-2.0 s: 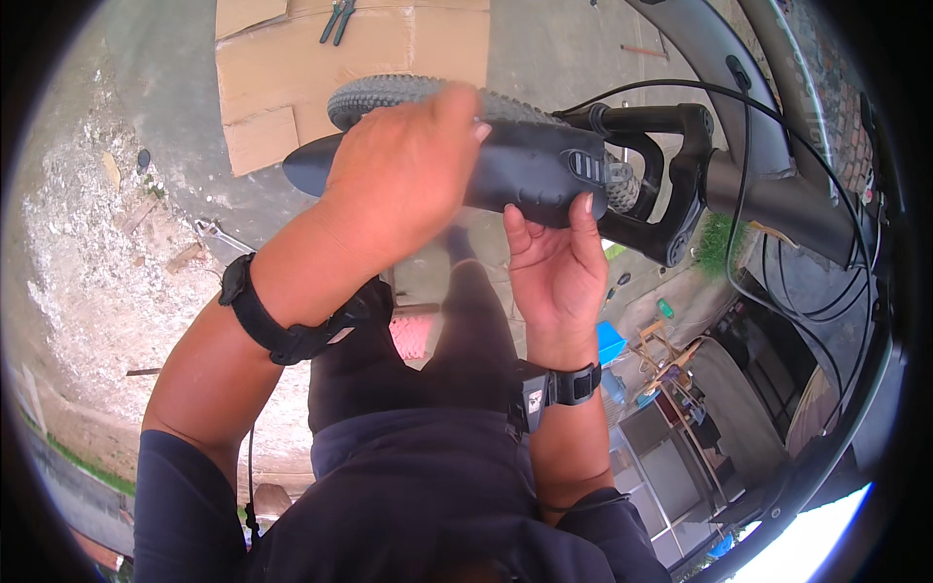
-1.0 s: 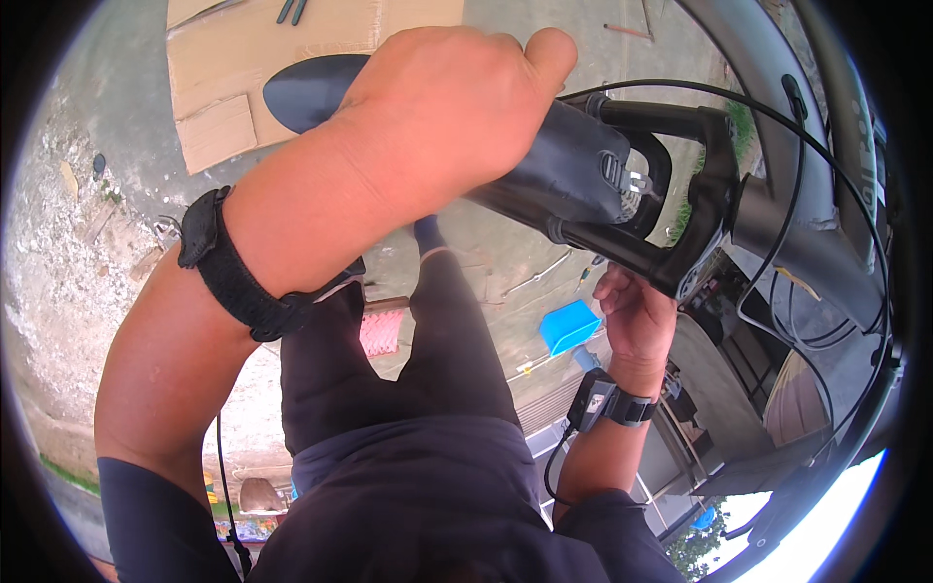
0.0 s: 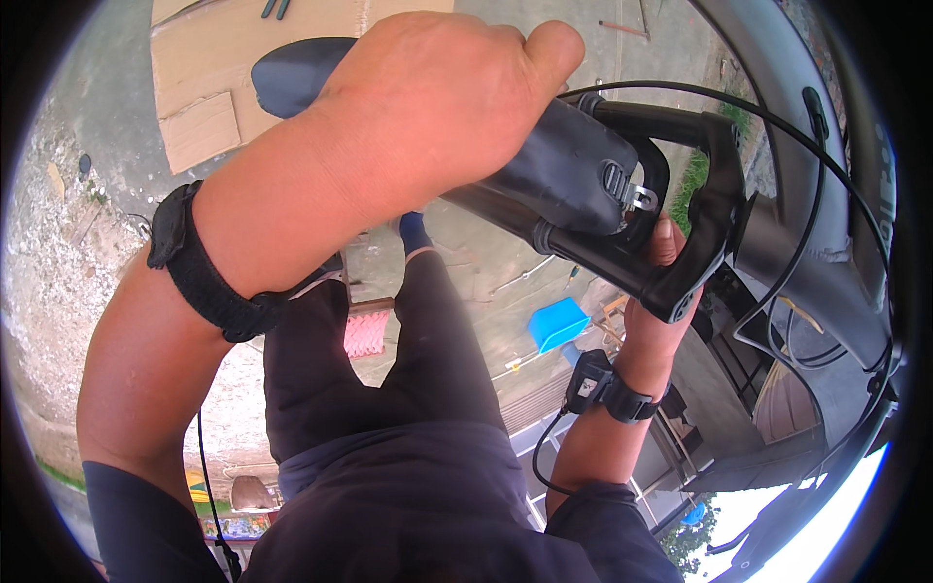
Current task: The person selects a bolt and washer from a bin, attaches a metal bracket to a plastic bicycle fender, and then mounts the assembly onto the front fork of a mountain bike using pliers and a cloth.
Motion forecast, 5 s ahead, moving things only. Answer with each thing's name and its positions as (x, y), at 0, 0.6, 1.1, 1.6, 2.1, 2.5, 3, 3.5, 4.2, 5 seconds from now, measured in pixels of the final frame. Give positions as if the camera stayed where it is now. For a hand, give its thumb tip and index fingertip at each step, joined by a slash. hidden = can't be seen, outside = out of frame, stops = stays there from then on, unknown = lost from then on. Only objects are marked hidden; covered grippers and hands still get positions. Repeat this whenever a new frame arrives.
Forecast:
left hand: (546, 92)/(546, 60) (541, 112)/(537, 85) (545, 116)/(539, 88) (630, 183)/(636, 161) (618, 170)/(623, 149) (617, 168)/(622, 147) (616, 167)/(620, 142) (603, 167)/(609, 139) (600, 169)/(603, 140) (597, 168)/(599, 137)
right hand: (660, 222)/(646, 208) (658, 217)/(655, 211) (662, 219)/(659, 215) (653, 226)/(661, 208) (649, 228)/(658, 204) (648, 228)/(692, 193) (643, 228)/(650, 207) (647, 219)/(657, 195) (658, 226)/(685, 186) (643, 225)/(652, 201)

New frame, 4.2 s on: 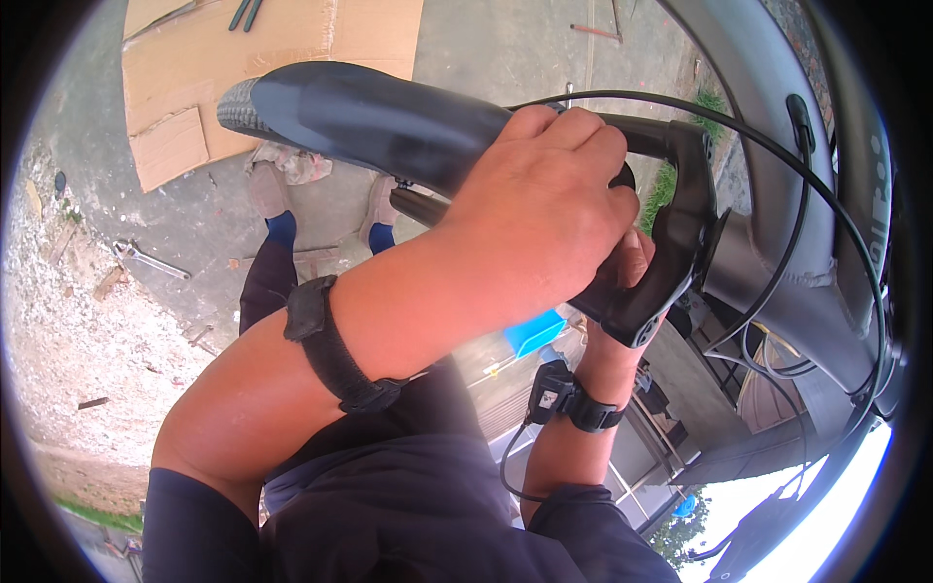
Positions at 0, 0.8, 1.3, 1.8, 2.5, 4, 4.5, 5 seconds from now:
left hand: (564, 183)/(567, 154) (561, 182)/(563, 150) (556, 181)/(557, 149) (554, 174)/(553, 141) (456, 138)/(448, 97) (458, 140)/(447, 99) (447, 141)/(432, 102) (454, 146)/(440, 107)
right hand: (627, 239)/(655, 195) (611, 237)/(621, 211) (607, 251)/(620, 224) (602, 250)/(618, 229) (620, 240)/(617, 228) (640, 246)/(619, 228) (636, 235)/(616, 218) (654, 236)/(615, 227)

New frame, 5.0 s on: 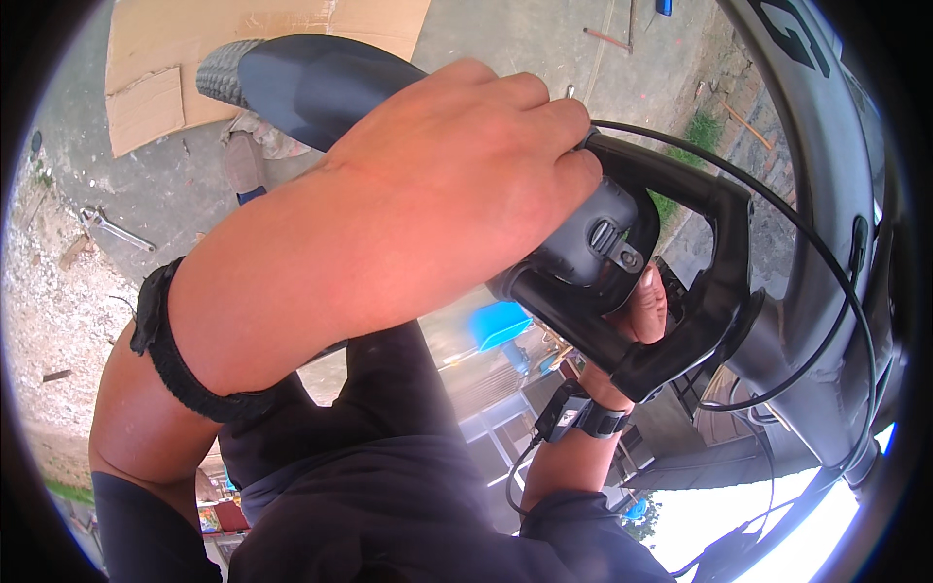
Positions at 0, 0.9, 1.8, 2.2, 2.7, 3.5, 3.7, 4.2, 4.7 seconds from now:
black plastic bicycle fender with metal bracket: (434, 144) (429, 148) (442, 149) (428, 143) (435, 135) (455, 114) (457, 114) (451, 118) (453, 120)
left hand: (463, 148)/(451, 100) (458, 156)/(445, 108) (465, 164)/(450, 114) (438, 158)/(423, 109) (296, 183)/(282, 128) (211, 387)/(193, 357) (213, 391)/(196, 362) (208, 389)/(191, 360) (205, 388)/(187, 360)
right hand: (660, 267)/(618, 249) (658, 254)/(611, 232) (648, 257)/(637, 251) (639, 252)/(625, 246) (656, 257)/(626, 224) (645, 231)/(623, 223) (644, 229)/(623, 227) (639, 229)/(626, 222) (641, 234)/(631, 223)

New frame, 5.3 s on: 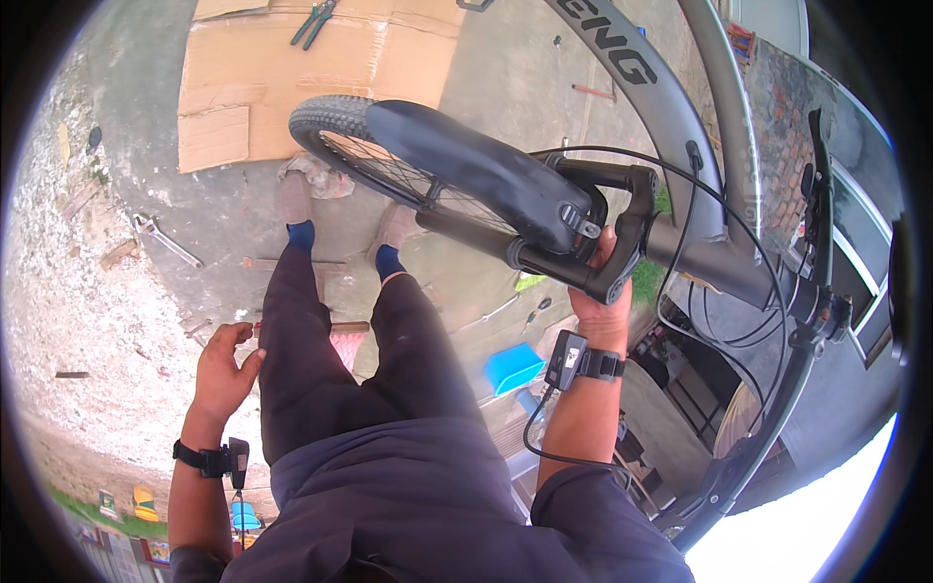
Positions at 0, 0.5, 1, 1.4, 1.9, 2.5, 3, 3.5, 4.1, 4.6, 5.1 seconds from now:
black plastic bicycle fender with metal bracket: (472, 162) (470, 161) (467, 163) (464, 168) (465, 170) (456, 170) (450, 169) (455, 172) (463, 169) stops
left hand: (259, 355)/(248, 328) (264, 349)/(256, 321) (436, 247)/(430, 212) (481, 210)/(480, 201) (486, 213)/(489, 206) (490, 218)/(493, 196) (489, 222)/(493, 199) (484, 232)/(489, 214) (591, 240)/(584, 240) (598, 242)/(596, 241) (598, 246)/(598, 241)
right hand: (610, 236)/(602, 226) (609, 233)/(597, 223) (611, 231)/(598, 221) (610, 233)/(593, 222) (616, 235)/(590, 222) (618, 234)/(591, 219) (610, 238)/(597, 239) (601, 244)/(602, 240) (607, 249)/(605, 244) (605, 248)/(602, 240) (608, 258)/(604, 240)

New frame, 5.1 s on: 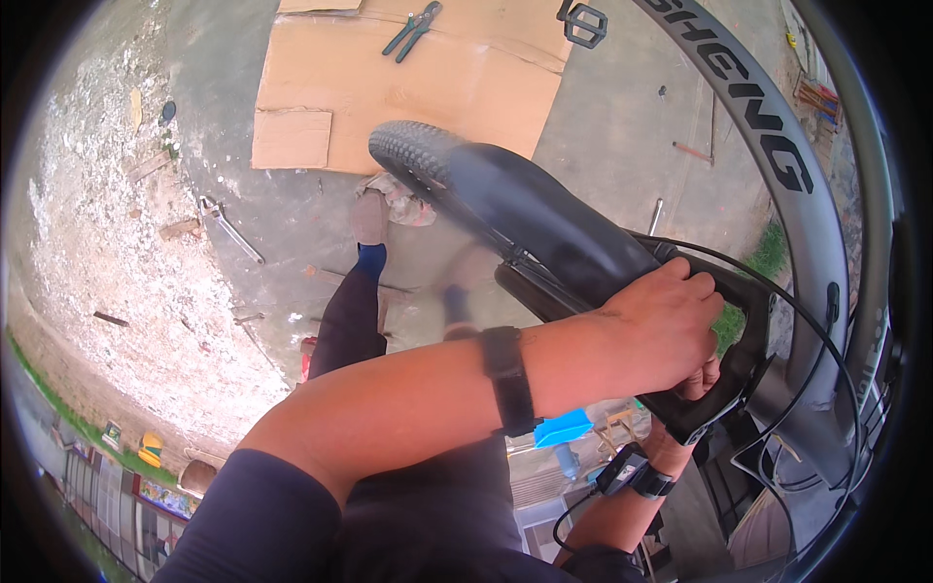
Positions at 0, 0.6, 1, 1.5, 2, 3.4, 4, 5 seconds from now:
right hand: (692, 364)/(691, 342) (701, 372)/(703, 351) (701, 366)/(702, 345) (697, 370)/(699, 348) (692, 360)/(690, 341) (690, 361)/(686, 345) (695, 360)/(685, 342) (706, 349)/(693, 332)

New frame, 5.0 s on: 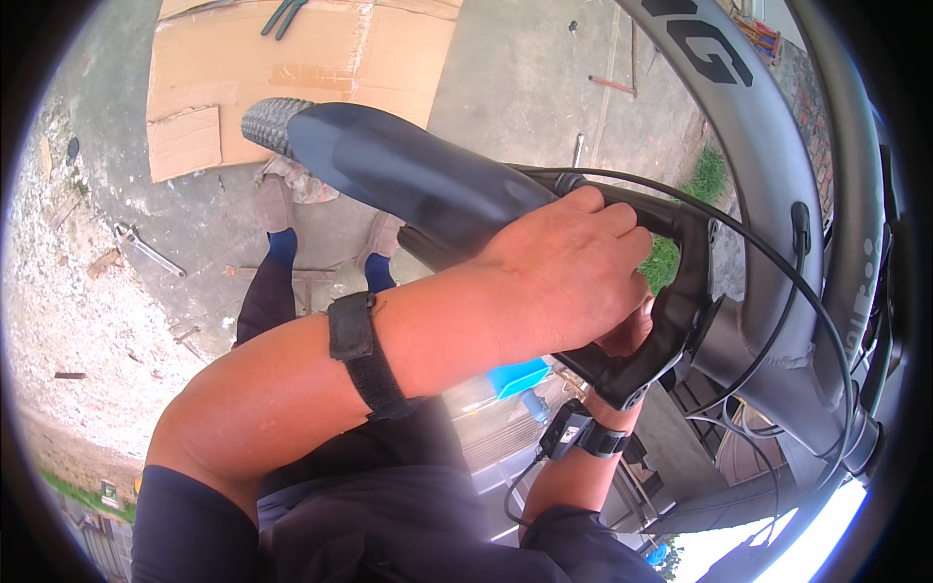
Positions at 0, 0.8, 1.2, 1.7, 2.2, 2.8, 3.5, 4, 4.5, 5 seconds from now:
right hand: (642, 290)/(626, 271) (641, 295)/(613, 285) (642, 296)/(617, 281) (642, 298)/(615, 281) (642, 292)/(618, 277) (635, 299)/(618, 277) (642, 290)/(618, 273) (641, 287)/(621, 271) (650, 292)/(621, 279) (636, 293)/(615, 292)

